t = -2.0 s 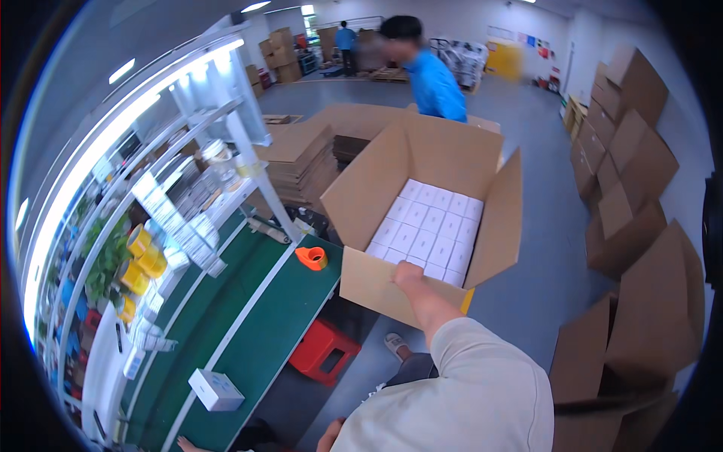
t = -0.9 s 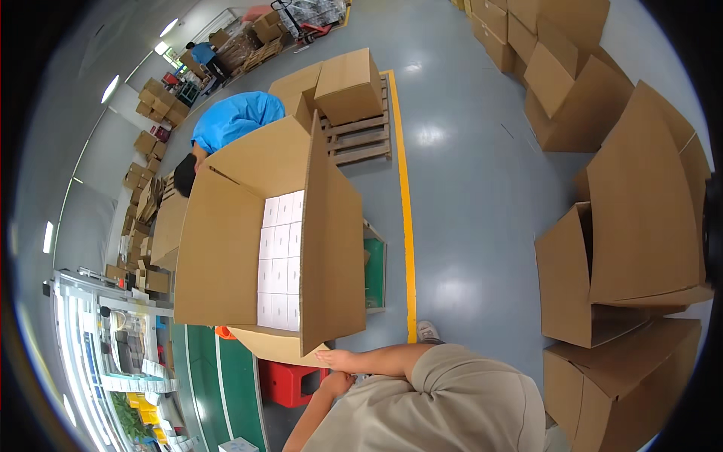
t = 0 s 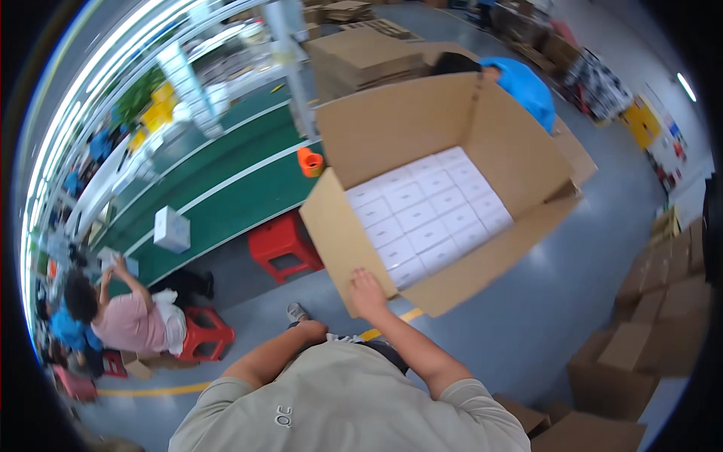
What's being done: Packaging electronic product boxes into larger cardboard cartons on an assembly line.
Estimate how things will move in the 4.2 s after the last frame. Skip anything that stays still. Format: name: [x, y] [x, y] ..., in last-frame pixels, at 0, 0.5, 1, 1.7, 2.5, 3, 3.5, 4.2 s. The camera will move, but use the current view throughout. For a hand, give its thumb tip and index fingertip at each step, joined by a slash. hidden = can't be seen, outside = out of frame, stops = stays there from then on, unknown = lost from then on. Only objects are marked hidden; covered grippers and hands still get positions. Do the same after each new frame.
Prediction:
white desk fan box: [172, 229] [172, 229] [175, 235] [231, 199] [237, 194] [243, 196] [250, 196] [264, 181]
left hand: [327, 339]/[320, 337] [240, 285]/[241, 286] [176, 240]/[158, 235] [239, 211]/[219, 192] [239, 214]/[230, 193] [223, 233]/[229, 228] [220, 254]/[221, 252] [174, 215]/[164, 210]
right hand: [354, 291]/[354, 278] [358, 238]/[378, 216] [363, 240]/[383, 225] [335, 199]/[341, 195] [338, 202]/[351, 200] [227, 187]/[232, 175] [238, 181]/[241, 175] [255, 166]/[259, 161]

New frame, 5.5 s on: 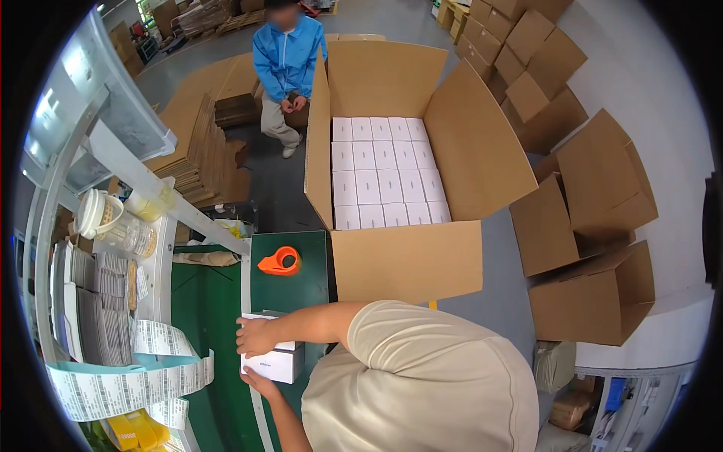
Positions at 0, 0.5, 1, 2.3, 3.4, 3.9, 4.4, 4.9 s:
white desk fan box: [277, 328] [270, 328] [276, 316] [265, 318] [290, 338] [293, 344] stops
white desk fan box: [270, 362] [275, 364] [290, 372] [286, 369] [272, 361] [279, 360] [271, 349] [270, 356]
red plastic stool: hidden hidden hidden [393, 356] [352, 352] [351, 360] stops
left hand: [242, 367]/[241, 364] [281, 383]/[278, 375] [341, 374]/[351, 363] [381, 377]/[373, 379] [347, 346]/[337, 345] [305, 370]/[282, 386] [304, 362]/[285, 368] outside
right hand: [244, 358]/[242, 349] [250, 374]/[246, 359] [254, 363]/[254, 349] [249, 366]/[245, 354] [236, 359]/[229, 350] [242, 379]/[230, 368] [246, 388]/[236, 384] [253, 391]/[245, 380]

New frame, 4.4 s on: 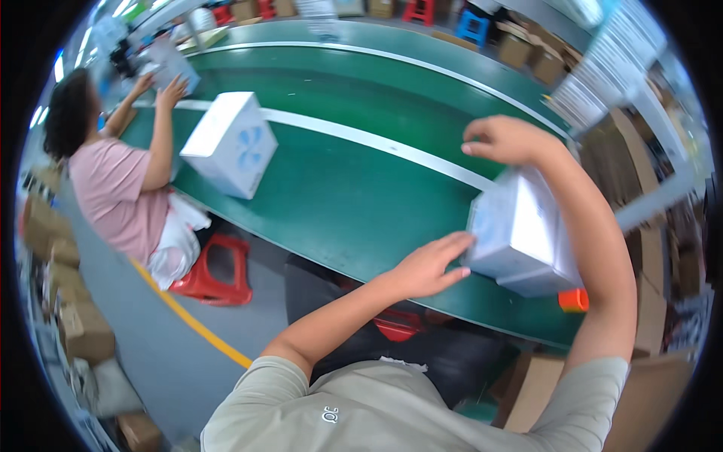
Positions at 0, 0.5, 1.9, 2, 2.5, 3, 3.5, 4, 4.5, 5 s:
white desk fan box: [230, 145] [225, 140] [465, 191] [464, 194] [463, 204] [462, 199] [465, 195] [463, 200] [464, 199] [457, 202]
left hand: [462, 267]/[463, 231] [231, 161]/[182, 154] [460, 254]/[418, 192] [459, 255]/[418, 194] [454, 256]/[421, 201] [452, 254]/[422, 200] unknown
right hand: [467, 151]/[469, 142] [453, 158]/[461, 158] [456, 110]/[462, 116] [448, 120]/[450, 116] [444, 135]/[454, 144] [456, 121]/[459, 130] [466, 113]/[459, 112] [446, 128]/[449, 139] stops

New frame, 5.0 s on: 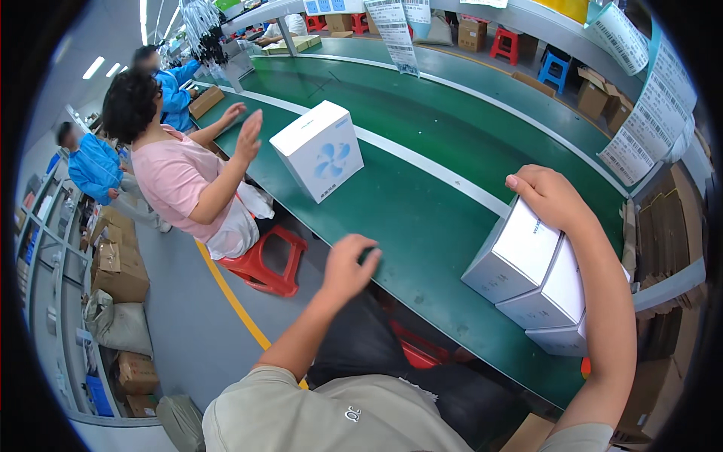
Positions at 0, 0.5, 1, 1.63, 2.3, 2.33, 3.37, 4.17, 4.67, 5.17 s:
white desk fan box: [319, 151] [333, 148] [473, 207] stops
left hand: [378, 256]/[372, 240] [341, 176]/[304, 163] [458, 271]/[427, 215] [465, 276]/[428, 214] [467, 277]/[436, 214] stops
right hand: [511, 180]/[519, 193] [512, 179]/[516, 183] [510, 174]/[516, 174] [514, 179]/[522, 180] stops

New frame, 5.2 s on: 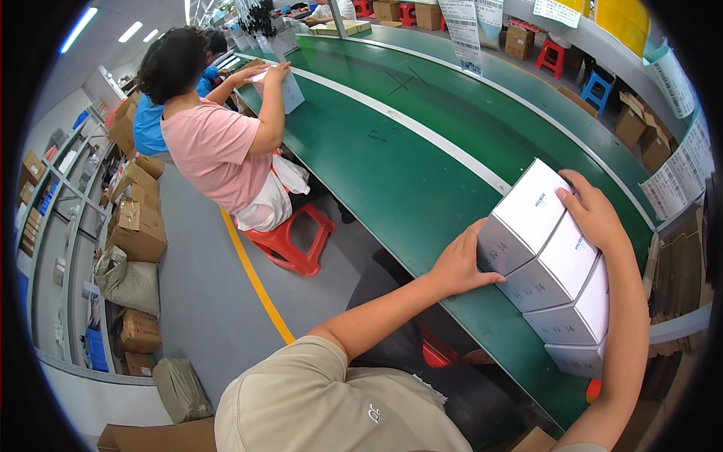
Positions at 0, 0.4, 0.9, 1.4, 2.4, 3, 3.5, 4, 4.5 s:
white desk fan box: [550, 268] [551, 272] [549, 272] [547, 273] [544, 276] [577, 261] [577, 261] [549, 281] [554, 271]
white desk fan box: [523, 217] [524, 219] [528, 216] [525, 215] [525, 219] [517, 210] [522, 216] [527, 233] [525, 233]
white desk fan box: [280, 88] [280, 88] [280, 88] [280, 88] [280, 88] [361, 132] [455, 178] [497, 186] [484, 193]
right hand: [563, 191]/[566, 177] [566, 191]/[566, 169] [583, 176]/[583, 166] [574, 182]/[574, 176] [575, 188]/[575, 186] [595, 159]/[579, 162] [566, 180]/[561, 177] [572, 196]/[567, 178] [597, 192]/[594, 174]

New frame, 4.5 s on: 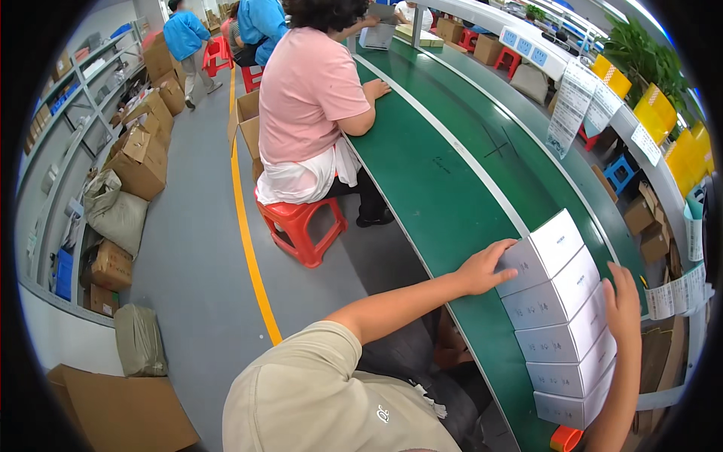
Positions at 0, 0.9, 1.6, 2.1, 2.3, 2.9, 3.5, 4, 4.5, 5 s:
white desk fan box: [569, 368] [571, 369] [654, 401] hidden hidden hidden hidden hidden hidden hidden
white desk fan box: [561, 333] [563, 333] [648, 306] hidden hidden hidden hidden hidden hidden hidden
white desk fan box: [551, 296] [549, 295] [628, 239] hidden hidden outside hidden hidden hidden hidden
white desk fan box: [540, 254] [542, 248] [668, 357] hidden hidden hidden hidden hidden hidden hidden
left hand: [517, 275]/[512, 241] [538, 222]/[529, 237] [542, 208]/[553, 197] unknown
right hand: [616, 284]/[618, 268] [603, 404]/[583, 400] unknown

